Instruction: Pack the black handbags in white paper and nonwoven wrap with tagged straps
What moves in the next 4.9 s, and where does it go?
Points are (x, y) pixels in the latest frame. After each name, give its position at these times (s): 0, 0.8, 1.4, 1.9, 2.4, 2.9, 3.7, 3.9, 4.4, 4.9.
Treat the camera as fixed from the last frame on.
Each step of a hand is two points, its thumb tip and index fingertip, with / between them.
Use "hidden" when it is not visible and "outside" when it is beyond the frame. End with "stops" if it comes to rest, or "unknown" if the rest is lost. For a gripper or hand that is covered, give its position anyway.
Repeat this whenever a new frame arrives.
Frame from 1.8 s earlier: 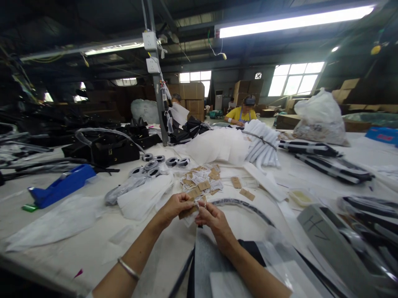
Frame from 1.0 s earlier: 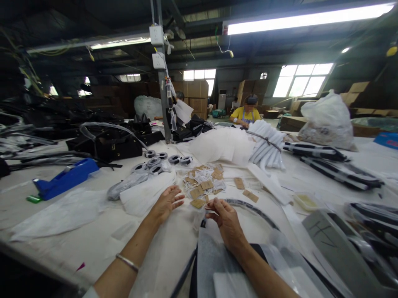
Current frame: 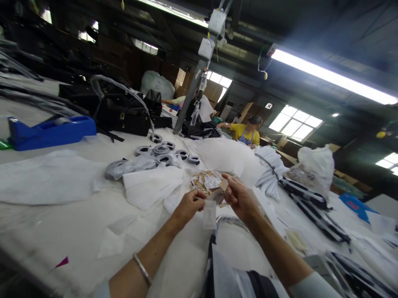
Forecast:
brown and white hang tag set with string: (213, 203) (201, 198) (180, 217) (207, 192) (203, 203) (218, 194) (211, 205) (210, 204) (211, 198) (210, 198)
left hand: (206, 203)/(205, 200) (191, 190)/(191, 183) (186, 187)/(187, 181) (192, 185)/(194, 184) (201, 194)/(202, 191) (206, 201)/(206, 198) (204, 194)/(202, 199) (200, 192)/(200, 197) (208, 212)/(208, 211) (206, 198)/(205, 191)

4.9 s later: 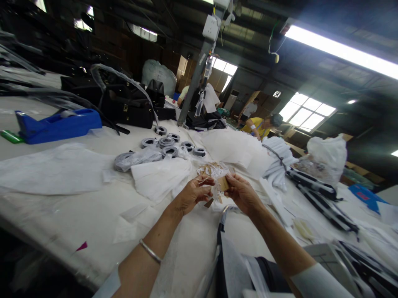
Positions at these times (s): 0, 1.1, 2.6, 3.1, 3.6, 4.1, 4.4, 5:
brown and white hang tag set with string: (218, 188) (220, 188) (219, 185) (219, 190) (217, 197) (224, 208) (226, 207) (225, 225)
left hand: (214, 189)/(212, 181) (205, 188)/(206, 189) (221, 195)/(223, 198) (221, 191)/(221, 189) (222, 191)/(222, 184) (223, 200)/(222, 194) (224, 203)/(223, 196) (229, 208)/(229, 206)

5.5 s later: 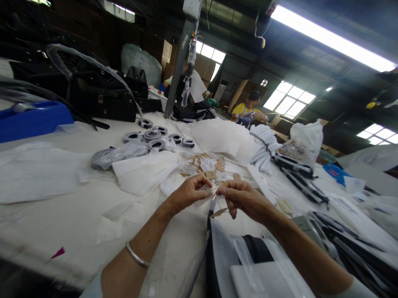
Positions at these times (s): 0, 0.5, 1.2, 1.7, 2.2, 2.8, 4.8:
brown and white hang tag set with string: (218, 211) (212, 195) (212, 199) (213, 203) (210, 206) (222, 212) (219, 221)
left hand: (212, 195)/(211, 188) (205, 184)/(204, 178) (215, 193)/(220, 198) (204, 175)/(208, 174) (217, 194)/(219, 192) (221, 208)/(228, 203) (207, 206)/(205, 208)
right hand: (219, 189)/(219, 196) (232, 177)/(231, 185) (218, 181)/(217, 191) (218, 181)/(215, 186) (211, 182)/(212, 190) (229, 173)/(226, 179) (223, 231)/(221, 227)

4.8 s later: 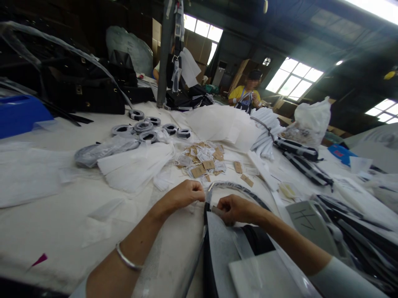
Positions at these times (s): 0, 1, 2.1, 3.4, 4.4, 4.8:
brown and white hang tag set with string: (217, 212) (206, 200) (203, 210) (203, 208) (198, 206) (204, 203)
left hand: (203, 198)/(201, 200) (208, 191)/(204, 193) (209, 196)/(210, 193) (196, 194)/(195, 197) (201, 190)/(198, 192) (204, 199)/(198, 201)
right hand: (221, 221)/(220, 217) (206, 195)/(207, 203) (204, 206)/(203, 205) (204, 206)/(199, 198) (201, 203)/(203, 203) (203, 197)/(208, 200)

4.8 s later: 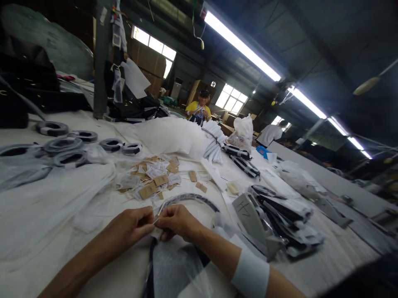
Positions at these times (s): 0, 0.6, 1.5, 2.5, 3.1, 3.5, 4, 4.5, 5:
brown and white hang tag set with string: (156, 229) (156, 231) (132, 217) (130, 211) (126, 213) (131, 219) stops
black handbag in white wrap: (193, 271) (193, 271) (190, 265) (158, 260) (143, 254) (143, 254) (143, 254) (143, 254) (229, 275)
coiled strap in translucent wrap: (19, 176) (19, 176) (19, 176) (19, 176) (19, 176) (19, 176) outside outside (174, 201)
left hand: (153, 225)/(146, 230) (156, 215)/(145, 229) (126, 206)/(121, 216) (119, 203)/(121, 211) (114, 202)/(113, 210) (92, 177)/(95, 178) outside outside (169, 195)/(173, 186)
right hand: (150, 224)/(159, 224) (156, 221)/(160, 226) (174, 205)/(162, 205) (157, 208)/(155, 215) (155, 208)/(151, 211) (153, 209)/(151, 210) (151, 209)/(149, 211) (150, 208)/(146, 202) (212, 193)/(208, 195)

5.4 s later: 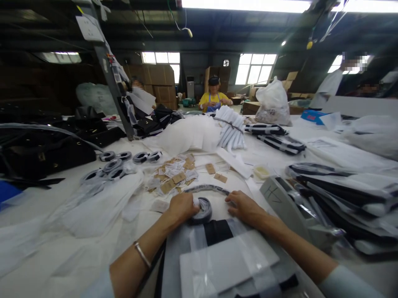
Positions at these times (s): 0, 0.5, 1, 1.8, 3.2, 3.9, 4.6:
black handbag in white wrap: (227, 261) (215, 260) (200, 253) (213, 250) (225, 236) stops
coiled strap in translucent wrap: (200, 210) (197, 222) (199, 215) stops
left hand: (195, 207)/(191, 205) (188, 197)/(188, 198) (184, 201)/(189, 201) (191, 205)/(190, 202) (188, 206)/(193, 199) stops
right hand: (230, 210)/(225, 203) (202, 212)/(196, 201) (197, 207)/(194, 203) (196, 203)/(193, 199) (244, 181)/(247, 179) unknown

